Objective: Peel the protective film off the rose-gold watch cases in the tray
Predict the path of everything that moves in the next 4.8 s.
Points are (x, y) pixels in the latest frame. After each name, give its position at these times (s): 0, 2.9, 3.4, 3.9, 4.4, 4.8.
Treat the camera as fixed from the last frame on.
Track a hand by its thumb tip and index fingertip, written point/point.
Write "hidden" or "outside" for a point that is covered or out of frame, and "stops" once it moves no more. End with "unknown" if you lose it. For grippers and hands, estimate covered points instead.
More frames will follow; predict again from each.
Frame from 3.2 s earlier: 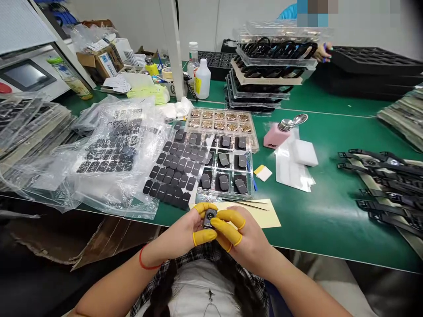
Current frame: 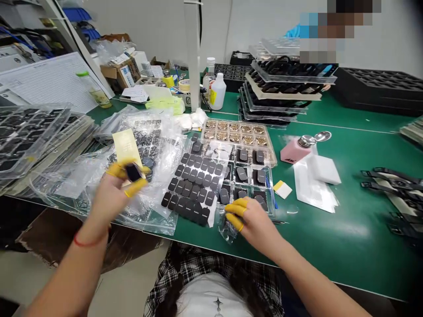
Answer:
black smartwatch case: (133, 173) (219, 254) (206, 231) (203, 234) (207, 239) (210, 240)
small white wiping cloth: hidden hidden (216, 219) (204, 233) (210, 239) (211, 246)
crumpled clear plastic film: (228, 228) (221, 216) stops
left hand: (146, 180)/(135, 161) (223, 289)/(229, 245) (213, 253)/(213, 222) (211, 255)/(213, 226) (214, 259)/(216, 229) (216, 265)/(219, 235)
right hand: (227, 214)/(223, 212) (238, 236)/(231, 230) (208, 244)/(201, 247) (207, 239)/(200, 242) (211, 245)/(204, 249) (213, 248)/(206, 249)

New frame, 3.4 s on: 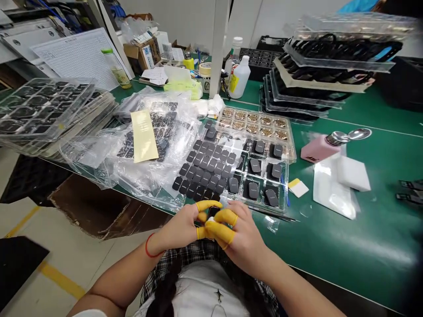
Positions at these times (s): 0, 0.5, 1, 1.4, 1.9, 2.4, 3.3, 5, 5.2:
black smartwatch case: (212, 214) (209, 216) (212, 221) (215, 222) (210, 222) (211, 223) (160, 179) (155, 220) (179, 213)
clear sheet of black screen films: (206, 169) (206, 169) (206, 169) (206, 169) (206, 169) (206, 169) (204, 165) (204, 249) (220, 244)
small white wiping cloth: (223, 203) (209, 214) (214, 220) (214, 226) hidden hidden (249, 211) stops
left hand: (217, 235)/(220, 207) (215, 236)/(219, 210) (217, 240)/(222, 214) (219, 246)/(224, 220) (215, 240)/(219, 215) (214, 240)/(220, 218) (170, 183)/(166, 169) (172, 222)/(164, 202) (190, 227)/(184, 200)
right hand: (214, 224)/(206, 225) (213, 220)/(206, 221) (216, 226)/(209, 229) (218, 229)/(211, 229) (212, 229)/(208, 230) (211, 230)/(206, 232) (213, 205)/(212, 181) (247, 237)/(238, 207) (248, 232)/(234, 219)

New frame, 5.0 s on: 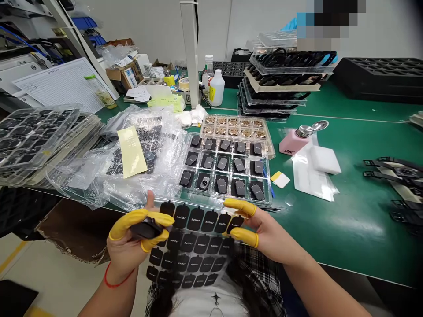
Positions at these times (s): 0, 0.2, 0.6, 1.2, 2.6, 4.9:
black smartwatch case: (146, 229) (168, 218) (175, 209) (220, 230) (218, 226) hidden
clear sheet of black screen films: (192, 247) (205, 239) (208, 225) (233, 246) (232, 241) (137, 239)
left hand: (162, 228)/(154, 210) (179, 229)/(170, 205) (184, 219)/(180, 195) (226, 248)/(227, 212) (226, 244)/(227, 212) (101, 234)/(109, 208)
right hand: (232, 230)/(222, 204) (233, 226)/(222, 217) (238, 221)/(236, 218) (222, 216)/(224, 222) (222, 214)/(223, 219) (212, 182)/(208, 182)

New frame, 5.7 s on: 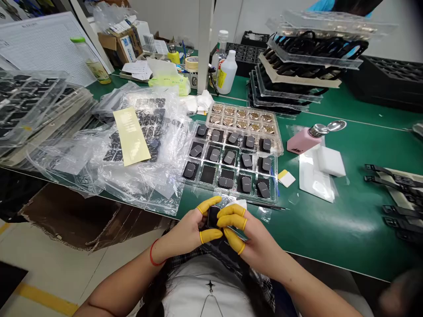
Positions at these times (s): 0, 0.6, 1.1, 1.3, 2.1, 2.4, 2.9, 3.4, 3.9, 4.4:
black smartwatch case: (213, 217) (221, 218) (202, 209) (196, 207) (225, 226) (226, 232) (222, 231) (224, 232) (212, 217) (196, 210)
clear sheet of black screen films: (233, 236) (253, 262) (231, 271) (221, 284) (245, 255) (246, 262) (244, 262) (244, 267) (234, 248) (226, 230)
small white wiping cloth: (239, 203) (239, 203) (238, 214) (237, 213) (234, 213) (230, 215) (230, 217) (237, 208) (240, 202) (238, 201)
left hand: (223, 233)/(221, 198) (231, 236)/(232, 205) (203, 220)/(215, 203) (187, 210)/(214, 205) (235, 241)/(236, 217) (235, 249)/(234, 233) (233, 246)/(234, 224) (233, 253)/(234, 228) (225, 231)/(219, 205) (208, 224)/(203, 196)
right hand: (226, 227)/(217, 226) (263, 214)/(260, 205) (236, 209)/(231, 207) (235, 210)/(231, 207) (230, 221)/(224, 220) (229, 218)/(223, 218) (226, 224)/(223, 223) (234, 208)/(232, 207) (243, 204)/(238, 193) (249, 231)/(245, 223)

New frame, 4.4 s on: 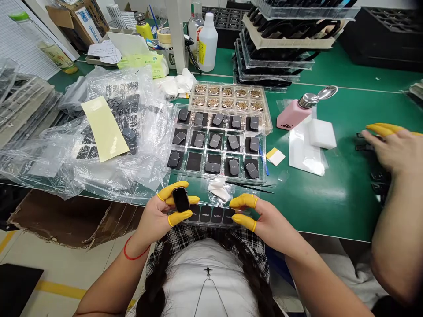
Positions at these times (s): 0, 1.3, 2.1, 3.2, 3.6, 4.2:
black smartwatch case: (180, 199) (208, 219) (209, 218) (209, 218) (209, 216) (205, 210)
clear sheet of black screen films: (210, 216) (226, 239) (226, 239) (226, 238) (225, 237) (219, 241)
left hand: (191, 212)/(186, 185) (214, 236)/(220, 206) (215, 234)/(220, 208) (215, 234)/(220, 206) (217, 233)/(220, 205) (214, 229)/(215, 201)
right hand: (234, 214)/(230, 206) (210, 208)/(214, 213) (210, 207)/(214, 211) (210, 207)/(214, 212) (213, 206)/(213, 208) (212, 187)/(211, 201)

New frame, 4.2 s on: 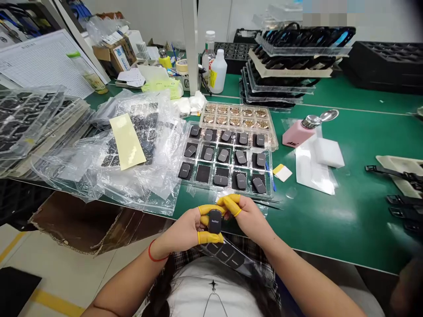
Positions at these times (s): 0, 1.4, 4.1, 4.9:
black smartwatch case: (215, 221) (201, 172) hidden hidden
clear sheet of black screen films: (228, 254) (192, 237) (84, 196) (131, 196)
clear tray of black watch cases: (224, 156) (224, 156) outside outside
left hand: (223, 241)/(224, 213) (188, 192)/(195, 190) (8, 137)/outside outside/(22, 212)
right hand: (221, 199)/(220, 213) (220, 172)/(223, 177) (227, 185)/(220, 175) (144, 151)/(153, 152)

